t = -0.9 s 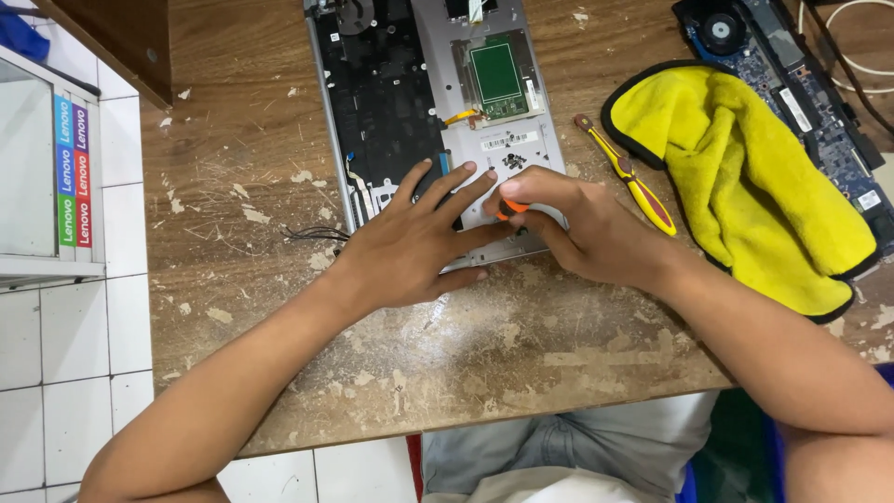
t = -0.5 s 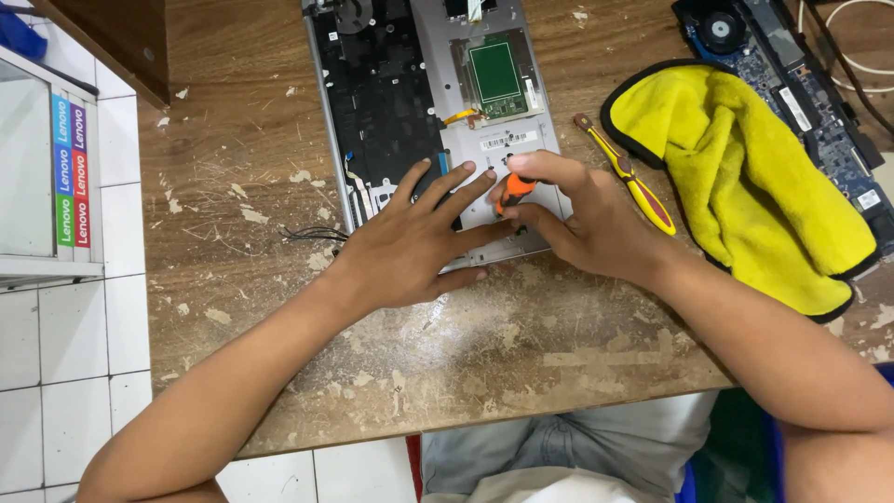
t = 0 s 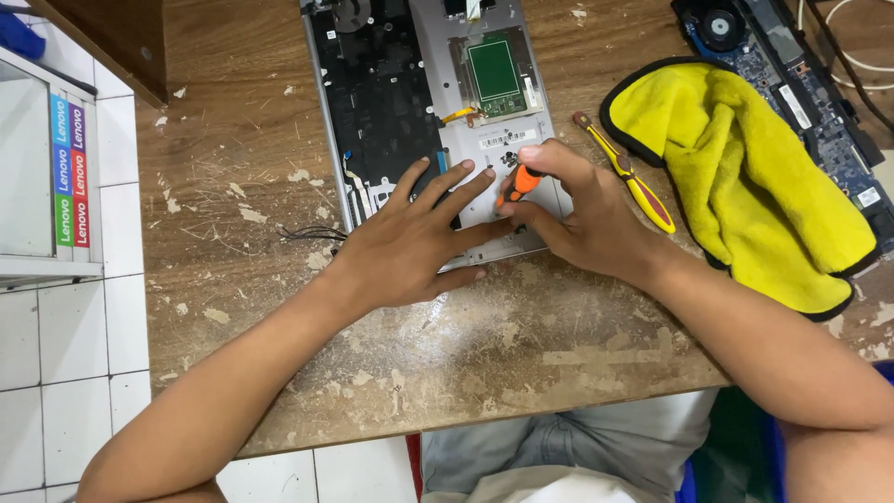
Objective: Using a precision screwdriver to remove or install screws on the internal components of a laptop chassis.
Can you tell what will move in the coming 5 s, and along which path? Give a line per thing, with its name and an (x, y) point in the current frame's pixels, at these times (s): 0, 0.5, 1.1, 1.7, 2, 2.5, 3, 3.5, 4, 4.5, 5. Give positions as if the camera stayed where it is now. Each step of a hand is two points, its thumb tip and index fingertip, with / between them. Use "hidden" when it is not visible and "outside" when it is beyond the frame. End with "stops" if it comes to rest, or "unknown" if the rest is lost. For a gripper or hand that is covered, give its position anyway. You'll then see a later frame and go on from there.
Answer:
right hand: (511, 206)/(525, 160) (512, 206)/(538, 144) (509, 207)/(539, 141) (509, 205)/(537, 140) (520, 202)/(525, 149) (520, 204)/(530, 149) (520, 203)/(529, 156) (520, 208)/(522, 168) (524, 206)/(541, 166) (476, 181)/(540, 162) (506, 199)/(522, 180)

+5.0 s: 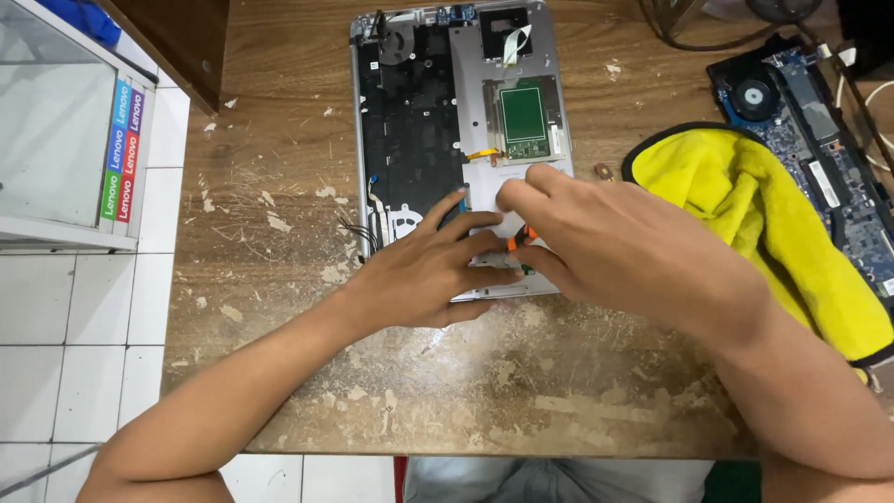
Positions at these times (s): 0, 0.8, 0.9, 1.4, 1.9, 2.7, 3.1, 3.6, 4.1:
orange and black precision screwdriver: (524, 235) (537, 231) (540, 227) (538, 228) (540, 229) (525, 243) (535, 230) (539, 222) (529, 235)
right hand: (518, 246)/(536, 230) (515, 235)/(577, 224) (521, 244)/(566, 229) (521, 243)/(566, 226) (519, 238)/(592, 233) (548, 232)/(543, 242) (516, 232)/(583, 225) (512, 242)/(575, 217) (518, 245)/(552, 235)

